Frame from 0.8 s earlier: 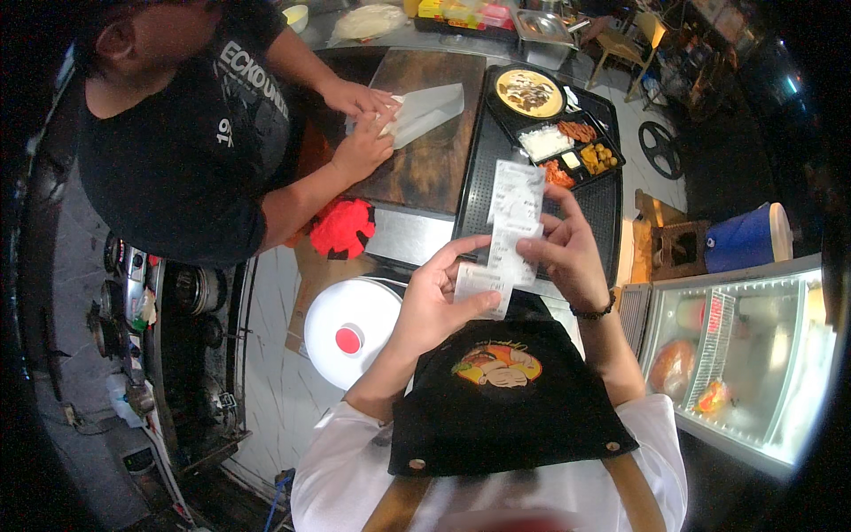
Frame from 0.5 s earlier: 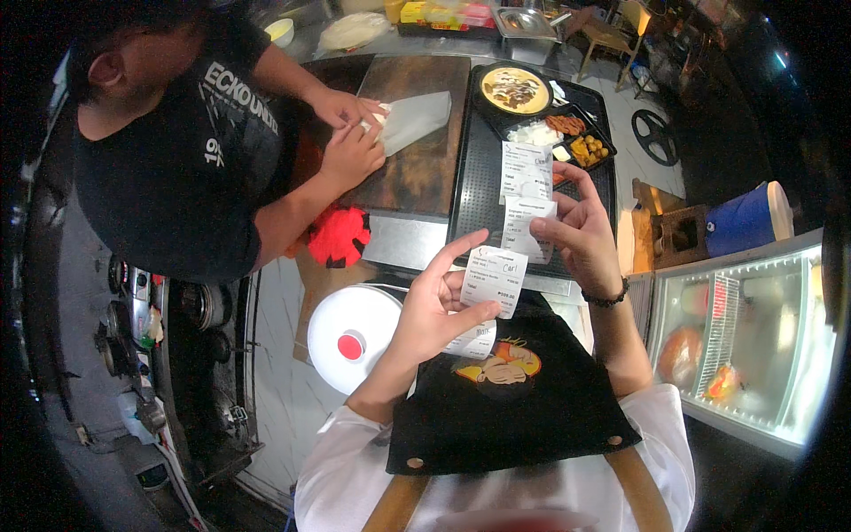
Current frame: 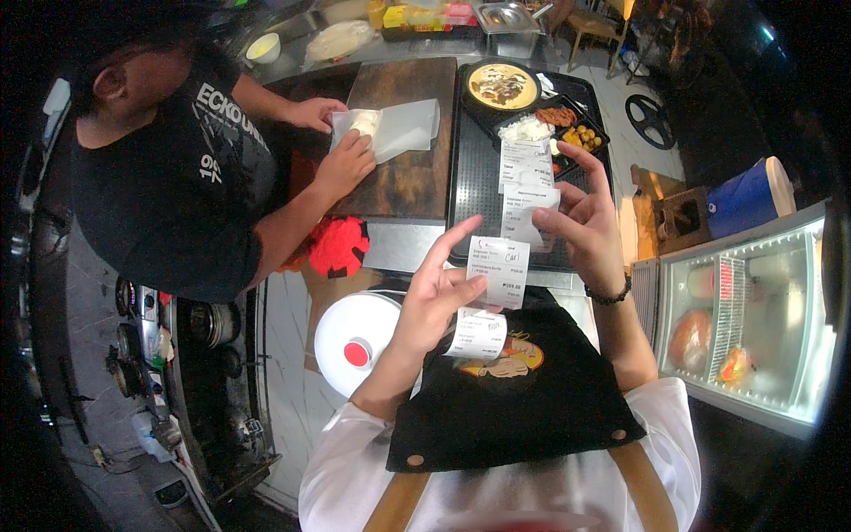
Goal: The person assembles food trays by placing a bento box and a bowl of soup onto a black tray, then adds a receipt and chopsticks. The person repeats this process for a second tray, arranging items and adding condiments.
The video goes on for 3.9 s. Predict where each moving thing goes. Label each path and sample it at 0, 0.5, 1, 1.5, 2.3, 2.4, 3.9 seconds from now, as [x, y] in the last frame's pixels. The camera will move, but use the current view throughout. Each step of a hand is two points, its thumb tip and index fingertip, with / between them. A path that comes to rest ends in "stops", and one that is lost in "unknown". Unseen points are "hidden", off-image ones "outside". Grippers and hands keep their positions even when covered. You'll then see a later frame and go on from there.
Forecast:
strip of white paper receipts: [512, 242] [522, 233] [495, 234] [484, 196] [452, 182] [457, 178] [460, 173]
left hand: [487, 287]/[473, 223] [476, 294]/[486, 222] [481, 206]/[488, 200] [487, 146]/[489, 153] [470, 135]/[463, 136] [465, 136]/[459, 137] [500, 309]/[492, 313]
right hand: [538, 215]/[562, 150] [555, 199]/[579, 143] [509, 264]/[518, 214] [556, 249]/[576, 201] [603, 250]/[621, 219] [602, 248]/[620, 216] [551, 316]/[541, 296]

